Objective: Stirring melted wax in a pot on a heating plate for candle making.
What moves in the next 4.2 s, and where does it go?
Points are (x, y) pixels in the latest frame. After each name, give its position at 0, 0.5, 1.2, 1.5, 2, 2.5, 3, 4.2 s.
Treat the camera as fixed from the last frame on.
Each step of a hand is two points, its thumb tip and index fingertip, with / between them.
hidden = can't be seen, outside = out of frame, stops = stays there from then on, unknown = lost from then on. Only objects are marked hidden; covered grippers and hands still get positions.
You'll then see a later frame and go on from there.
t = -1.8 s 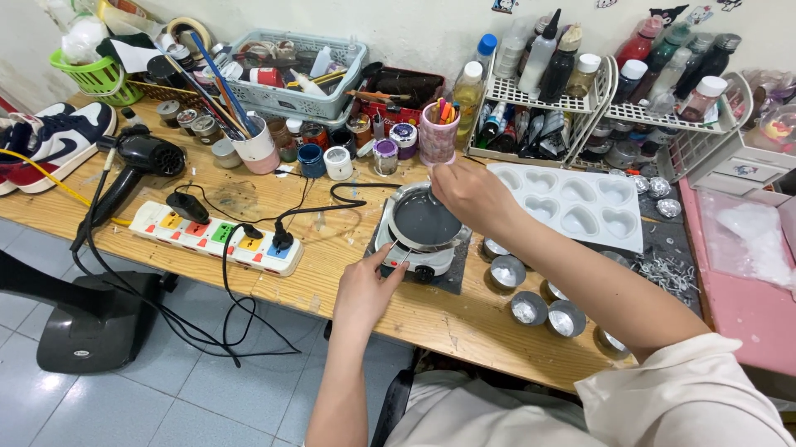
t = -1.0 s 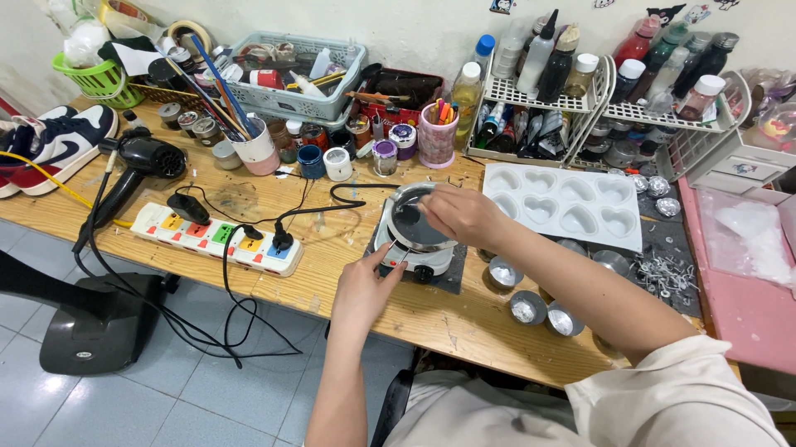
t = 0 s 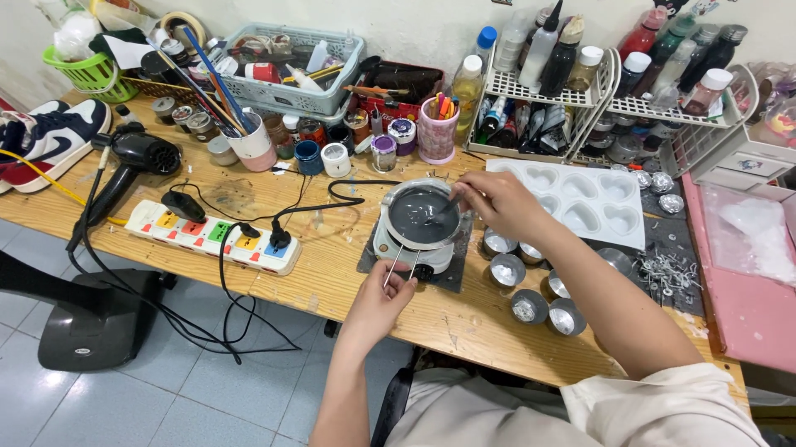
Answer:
left hand: (415, 285)/(406, 272) (439, 287)/(448, 281) (451, 286)/(457, 280) stops
right hand: (459, 190)/(455, 194) (459, 198)/(452, 199) (464, 190)/(465, 192) (451, 195)/(448, 191) (451, 193)/(449, 188) (448, 194)/(446, 191) (448, 193)/(448, 190) (476, 179)/(476, 193)

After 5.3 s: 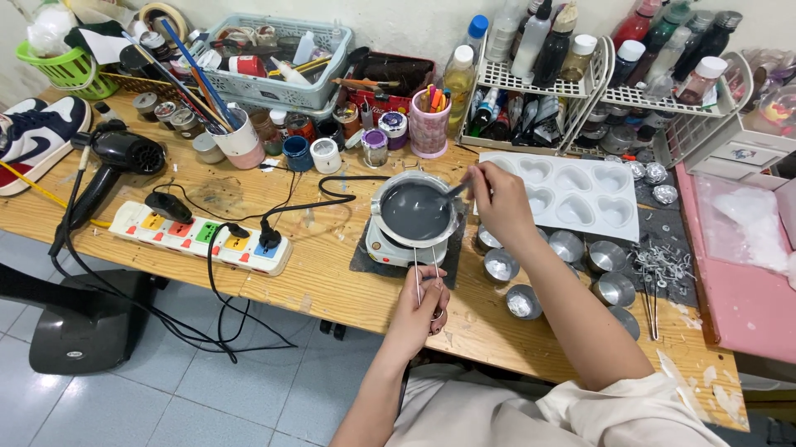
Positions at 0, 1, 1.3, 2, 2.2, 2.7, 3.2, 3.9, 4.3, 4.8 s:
right hand: (472, 170)/(467, 180) (462, 175)/(453, 179) (470, 176)/(454, 187) (459, 188)/(448, 191) (469, 179)/(462, 185) (471, 175)/(465, 181) (463, 178)/(460, 180) (481, 177)/(474, 175) (473, 186)/(462, 194) (481, 174)/(475, 174)

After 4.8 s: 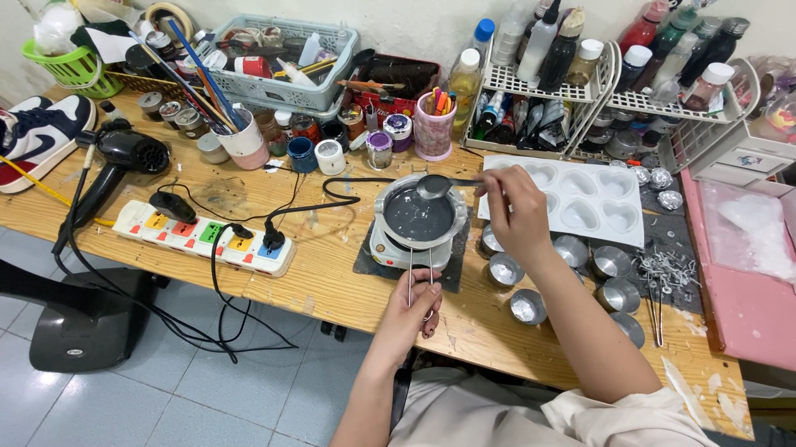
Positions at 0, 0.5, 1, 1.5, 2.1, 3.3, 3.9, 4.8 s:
metal spoon: (451, 184) (450, 212) (446, 187) (454, 167) (448, 174) (448, 179) (456, 174) (458, 175)
left hand: (438, 288)/(439, 278) (441, 290)/(443, 279) (433, 277)/(440, 270) (413, 276)/(420, 275) (411, 277)/(416, 276) (403, 270)/(408, 270) (396, 265)/(404, 265) (391, 253)/(403, 256)
right hand: (487, 179)/(480, 178) (466, 199)/(462, 200) (461, 176)/(461, 170) (484, 154)/(480, 154) (473, 174)/(470, 170) (472, 183)/(468, 179) (484, 174)/(482, 169) (486, 176)/(482, 173)

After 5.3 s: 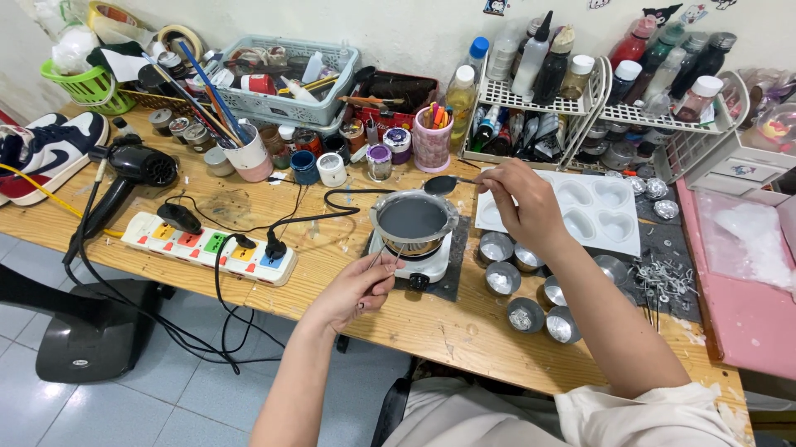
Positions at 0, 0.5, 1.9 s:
metal spoon: (456, 181) (460, 177) (430, 200)
left hand: (391, 267)/(402, 268) (407, 280)/(415, 280) (439, 280)/(441, 277)
right hand: (488, 181)/(483, 179) (497, 176)/(490, 175) (415, 153)/(426, 155)

